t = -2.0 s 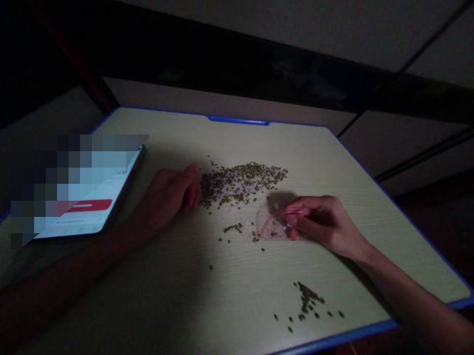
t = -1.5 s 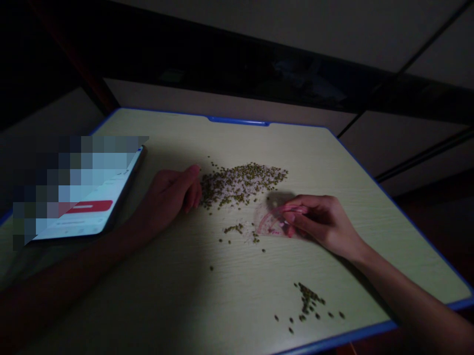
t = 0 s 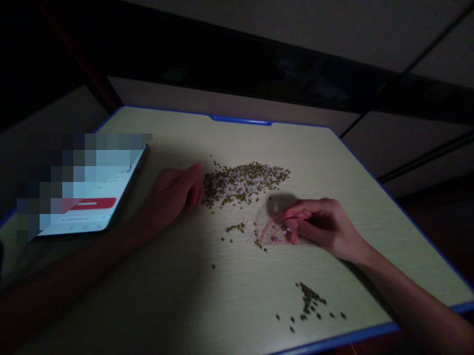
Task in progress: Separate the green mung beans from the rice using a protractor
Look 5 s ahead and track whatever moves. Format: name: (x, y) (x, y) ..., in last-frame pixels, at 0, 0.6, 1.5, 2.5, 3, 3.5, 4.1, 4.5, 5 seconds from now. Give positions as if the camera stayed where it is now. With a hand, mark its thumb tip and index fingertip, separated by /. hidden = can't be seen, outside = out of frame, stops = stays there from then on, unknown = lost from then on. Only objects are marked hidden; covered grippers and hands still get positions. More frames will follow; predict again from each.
clear pink plastic protractor: (279, 231) (278, 245) (283, 228) (282, 236) (282, 232) (282, 227) (281, 226) (282, 223) (278, 218)
right hand: (285, 225)/(280, 228) (282, 238)/(279, 243) (287, 222)/(288, 232) (285, 231)/(280, 235) (288, 228)/(285, 234) (288, 221)/(288, 231) (288, 222)/(287, 232) (287, 216)/(287, 223) (280, 213)/(280, 222)

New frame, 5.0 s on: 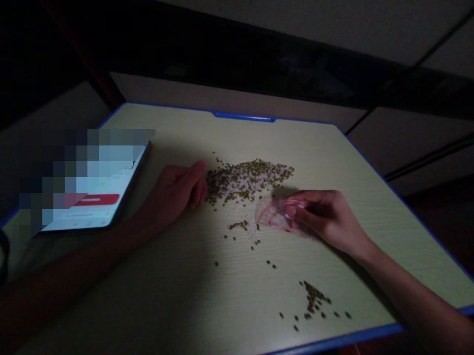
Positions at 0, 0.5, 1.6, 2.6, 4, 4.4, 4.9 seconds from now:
clear pink plastic protractor: (281, 216) (282, 224) (274, 235) (280, 228) (269, 219) stops
right hand: (284, 210)/(283, 220) (285, 218)/(282, 224) (278, 228)/(273, 234) (284, 221)/(285, 226) (274, 212)/(270, 216) (278, 217)/(275, 221) (276, 214)/(274, 219)

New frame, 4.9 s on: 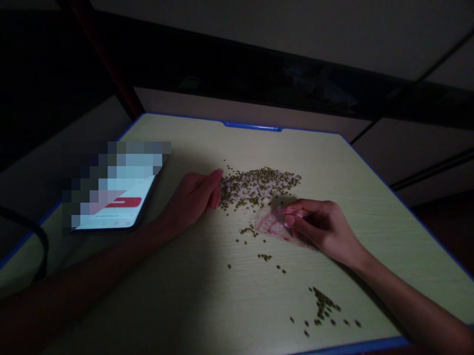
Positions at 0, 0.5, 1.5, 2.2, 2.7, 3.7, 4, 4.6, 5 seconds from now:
clear pink plastic protractor: (280, 225) (279, 233) (276, 222) (280, 226) (278, 223) (278, 230) (279, 236) (274, 233) (276, 227)
right hand: (285, 220)/(283, 224) (284, 226)/(280, 231) (281, 216)/(277, 221) (285, 221)/(280, 222) (282, 216)/(279, 221) (281, 225)/(274, 226) (281, 229)/(274, 231) (278, 226)/(271, 228) (279, 221)/(273, 223)

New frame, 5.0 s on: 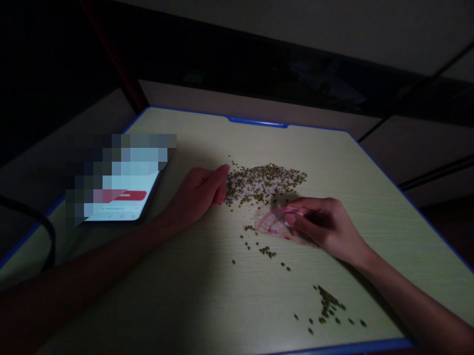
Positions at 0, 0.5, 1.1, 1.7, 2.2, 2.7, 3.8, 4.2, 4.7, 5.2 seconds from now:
clear pink plastic protractor: (281, 224) (275, 235) (283, 227) (279, 227) (275, 233) (279, 224) (277, 228) (272, 231) (279, 226) (270, 225)
right hand: (284, 218)/(278, 220) (280, 228)/(274, 232) (287, 221)/(284, 227) (284, 223)/(278, 225) (281, 226)/(275, 229) (283, 217)/(283, 226) (281, 222)/(275, 225) (279, 224)/(272, 226) (282, 221)/(279, 227) (275, 218)/(271, 223)

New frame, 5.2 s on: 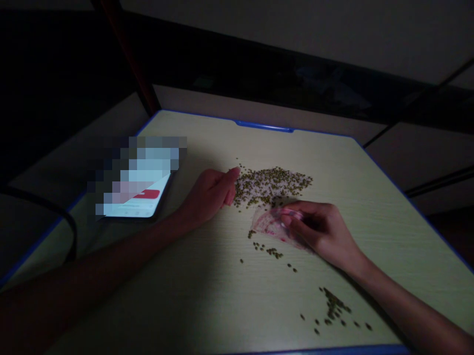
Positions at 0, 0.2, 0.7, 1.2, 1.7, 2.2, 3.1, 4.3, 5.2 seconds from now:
clear pink plastic protractor: (277, 227) (276, 226) (252, 230) (251, 270) (293, 295) (328, 296) (356, 275) (346, 281) (375, 327)
small heap of green mung beans: (334, 306) (334, 306) (334, 306) (331, 304) (327, 303) (324, 302) (351, 310) (351, 310) (370, 349)
right hand: (282, 219)/(277, 224) (281, 219)/(276, 220) (263, 225)/(258, 230) (269, 272)/(263, 273) (320, 320)/(292, 288) (367, 321)/(326, 296) (391, 280)/(353, 266) (359, 278)/(332, 266) (391, 321)/(361, 311)

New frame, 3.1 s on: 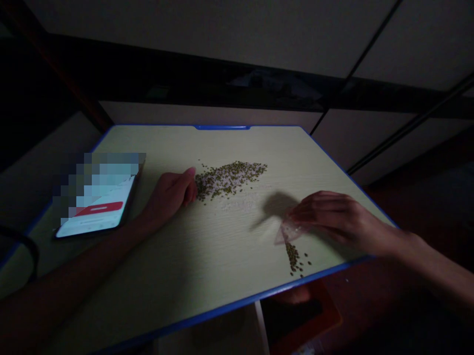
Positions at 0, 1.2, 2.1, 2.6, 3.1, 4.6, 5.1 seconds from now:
clear pink plastic protractor: (290, 231) (290, 239) (308, 263) (302, 247) (308, 262) (278, 161) (273, 160)
small heap of green mung beans: (294, 257) (294, 257) (306, 280) (312, 277) (308, 277) hidden hidden
right hand: (308, 227)/(289, 226) (297, 235)/(280, 231) (316, 256)/(299, 256) (313, 243)/(295, 239) (316, 253)/(299, 253) (283, 157)/(281, 156) (280, 156)/(276, 156)

